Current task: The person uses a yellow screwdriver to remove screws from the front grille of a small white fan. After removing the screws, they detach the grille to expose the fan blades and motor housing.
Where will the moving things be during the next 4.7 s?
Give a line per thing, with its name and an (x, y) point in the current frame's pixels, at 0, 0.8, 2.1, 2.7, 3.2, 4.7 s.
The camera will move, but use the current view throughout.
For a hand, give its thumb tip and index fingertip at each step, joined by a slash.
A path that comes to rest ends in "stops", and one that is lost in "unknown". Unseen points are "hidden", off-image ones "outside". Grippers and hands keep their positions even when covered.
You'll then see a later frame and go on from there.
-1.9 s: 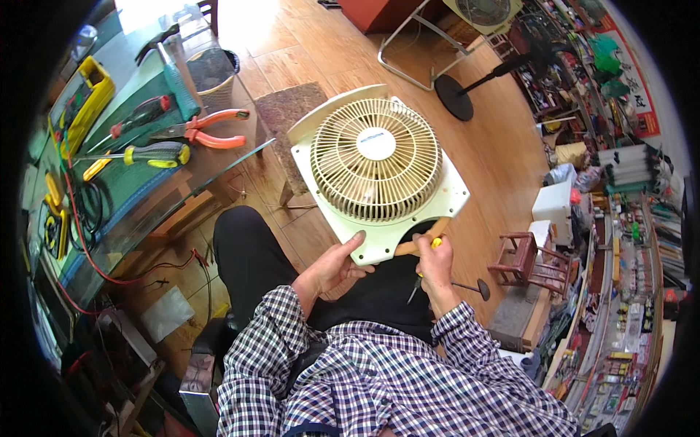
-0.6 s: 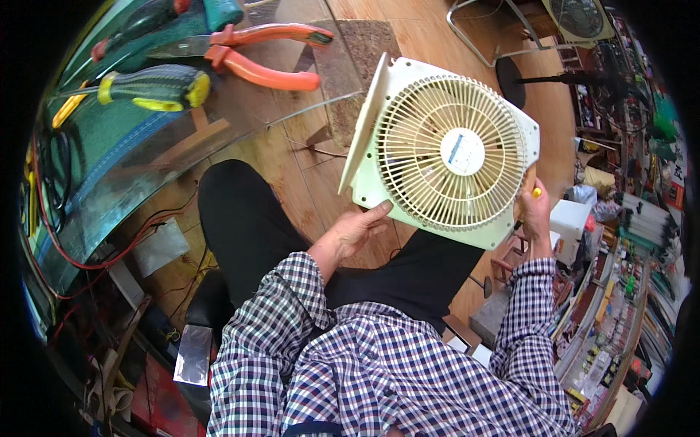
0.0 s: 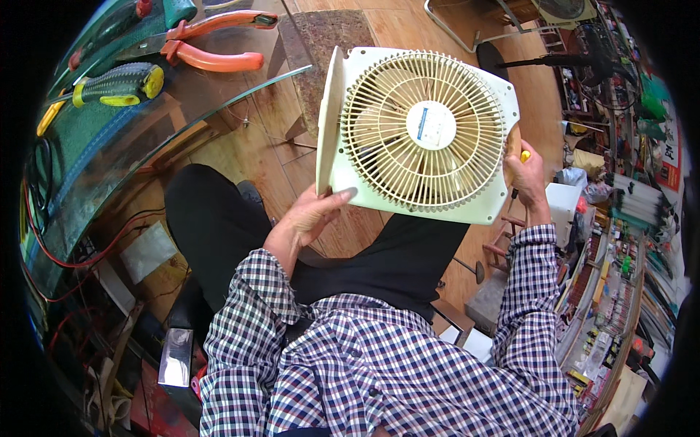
small white fan: (420, 132) (425, 138) (425, 137) (430, 137) (430, 136) (433, 140)
small yellow screwdriver: (524, 160) (530, 177) (433, 255) (426, 256) (424, 247) (418, 244)
left hand: (349, 194)/(348, 180) (348, 184)/(347, 165) (352, 184)/(350, 159) (356, 182)/(353, 158) stops
right hand: (508, 157)/(504, 141) (515, 166)/(516, 154) (425, 264)/(439, 257) (421, 269)/(427, 262) (414, 255)/(420, 244) (411, 257)/(415, 242)

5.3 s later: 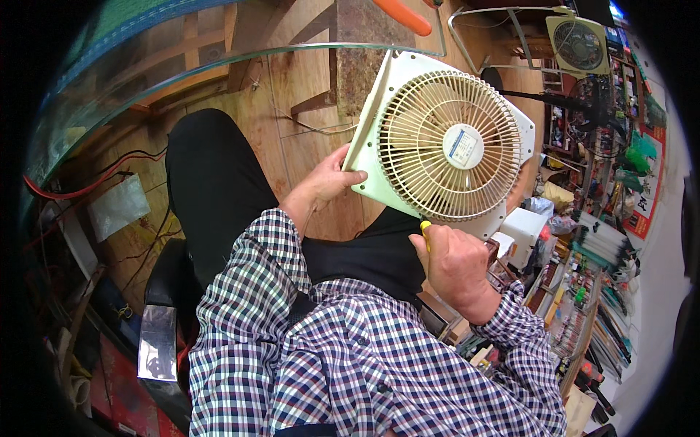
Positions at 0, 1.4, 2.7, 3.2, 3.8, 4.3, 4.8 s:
small white fan: (446, 145) (438, 133) (444, 145) (444, 148) stops
small yellow screwdriver: (425, 228) (423, 211) (429, 225) (434, 231) stops
right hand: (413, 241)/(432, 241) (424, 223)/(437, 209) (427, 246)/(433, 234) (429, 244)/(438, 231) (432, 243)/(441, 234) stops

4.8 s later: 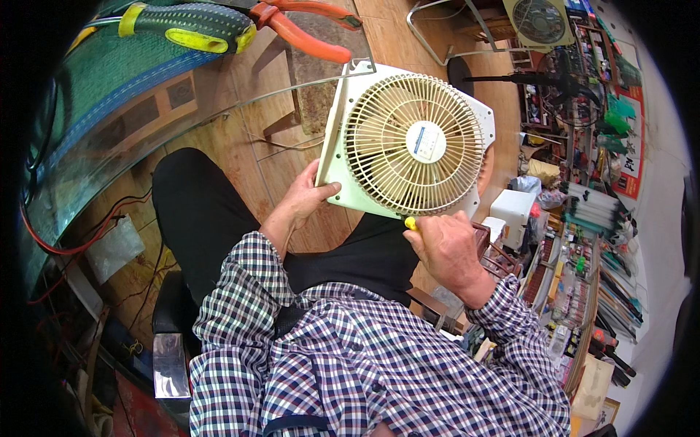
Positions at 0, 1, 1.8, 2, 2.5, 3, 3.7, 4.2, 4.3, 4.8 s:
small yellow screwdriver: (411, 224) (410, 227) (409, 224) (409, 224) (411, 220) (410, 221) (406, 217) (428, 214) (420, 215) (360, 195)
left hand: (341, 185)/(334, 158) (341, 184)/(334, 159) (341, 185)/(335, 158) (341, 184)/(334, 157) (340, 184)/(333, 156) (340, 183)/(333, 155) (338, 178)/(332, 153) (336, 176)/(332, 153) stops
right hand: (414, 240)/(420, 231) (410, 240)/(416, 232) (410, 238)/(414, 227) (414, 238)/(417, 228) (419, 238)/(422, 229) (419, 240)/(425, 235) (413, 227)/(418, 223) (438, 223)/(443, 214) (431, 223)/(437, 215) (374, 202)/(374, 193)

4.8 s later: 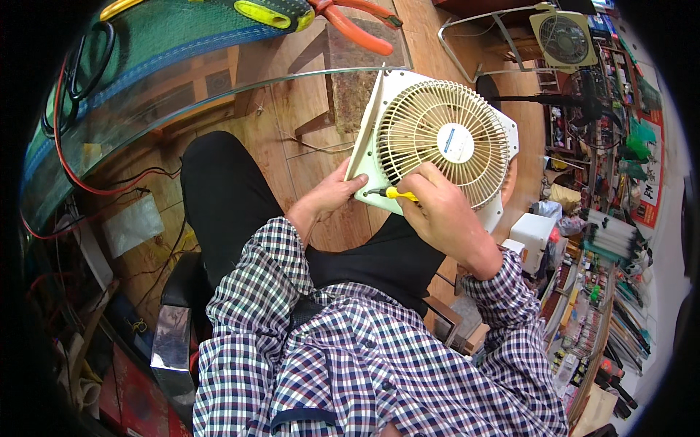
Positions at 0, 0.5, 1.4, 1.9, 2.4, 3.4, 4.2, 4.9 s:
small yellow screwdriver: (393, 193) (375, 192) (372, 193) (369, 193) (370, 193) (371, 193) (385, 200) (452, 247)
left hand: (369, 173)/(370, 158) (372, 175)/(370, 154) (375, 171)/(371, 151) (380, 172)/(372, 150) (377, 173)/(372, 153) (383, 173)/(374, 154) (381, 173)/(374, 157) (370, 178)/(363, 154)
right hand: (405, 202)/(407, 193) (383, 194)/(379, 186) (373, 199)/(378, 192) (371, 196)/(378, 185) (372, 198)/(385, 189) (373, 194)/(378, 185) (386, 199)/(383, 188) (474, 225)/(463, 232)

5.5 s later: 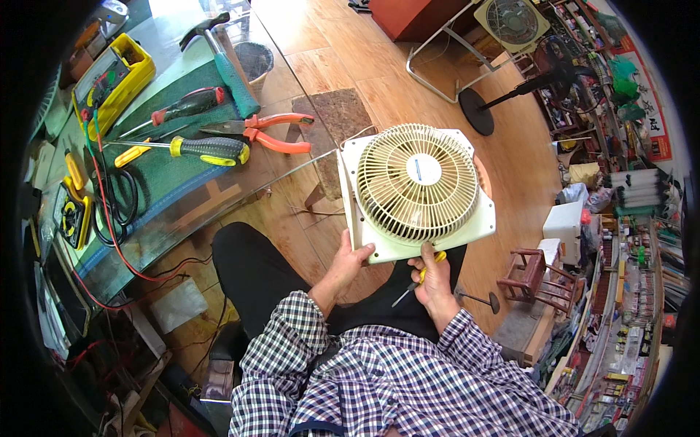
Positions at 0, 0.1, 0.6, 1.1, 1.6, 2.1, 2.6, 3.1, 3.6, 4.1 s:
small white fan: (417, 188) (417, 187) (424, 191) (418, 207) (412, 203) (403, 191) (406, 190) (409, 189) (412, 189) (415, 190)
small yellow screwdriver: (422, 274) (423, 273) (463, 264) (483, 251) (480, 242) (480, 214) (488, 239) (443, 253) (436, 266) (433, 266)
left hand: (374, 243)/(362, 226) (377, 243)/(363, 227) (393, 279)/(389, 250) (348, 227)/(354, 227) (342, 241)/(347, 229) (347, 248)/(346, 236) (349, 247)/(349, 230) (352, 246)/(351, 230) stops
right hand: (426, 245)/(423, 246) (426, 243)/(424, 245) (448, 250)/(453, 248) (465, 250)/(465, 245) (467, 239)/(466, 235) (467, 210)/(462, 204) (509, 220)/(496, 228) (442, 259)/(451, 248) (430, 284)/(437, 265) (427, 282)/(434, 264)

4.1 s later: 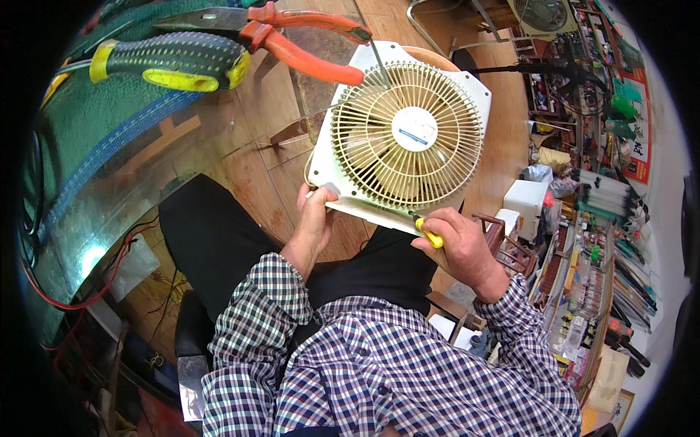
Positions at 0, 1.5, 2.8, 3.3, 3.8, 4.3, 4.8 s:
small yellow screwdriver: (424, 229) (415, 212) stops
right hand: (415, 246)/(427, 228) (421, 226)/(434, 219) (422, 217)/(428, 209) (412, 223)/(421, 216) (414, 228)/(419, 222) (420, 216)/(429, 211) (421, 222)/(425, 216)

